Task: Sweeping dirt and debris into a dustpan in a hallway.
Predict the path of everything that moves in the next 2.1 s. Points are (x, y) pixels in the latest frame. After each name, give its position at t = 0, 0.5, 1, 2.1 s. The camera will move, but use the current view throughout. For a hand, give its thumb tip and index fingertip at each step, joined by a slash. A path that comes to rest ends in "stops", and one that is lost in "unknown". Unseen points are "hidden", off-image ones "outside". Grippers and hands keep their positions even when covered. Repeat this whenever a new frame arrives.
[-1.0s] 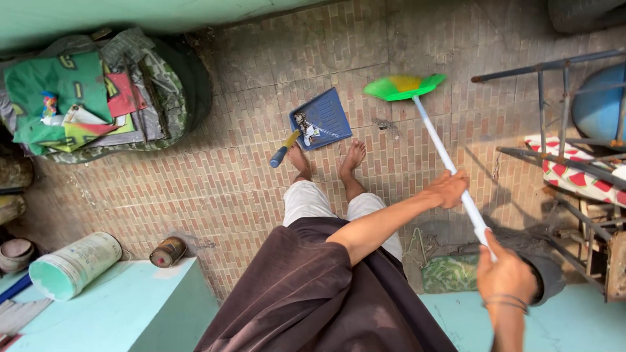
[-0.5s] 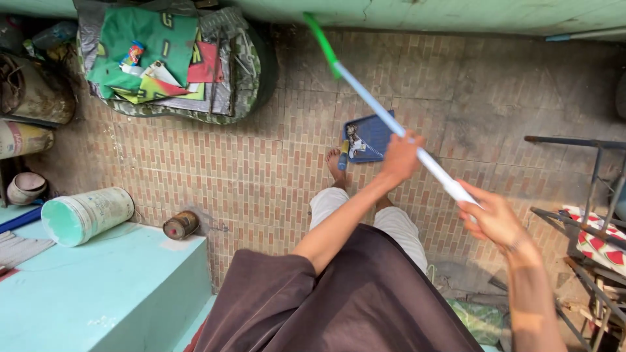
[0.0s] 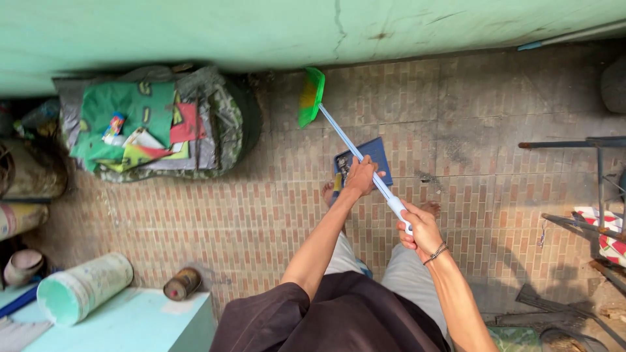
green broom with white handle: (350, 147) (508, 157) (522, 163) (531, 192)
left hand: (381, 174)/(373, 173) (513, 193)/(505, 194) (511, 209)/(507, 210) (518, 237)/(512, 235)
right hand: (404, 212)/(399, 198) (565, 247)/(550, 232) (556, 279)/(541, 261) (538, 310)/(527, 290)

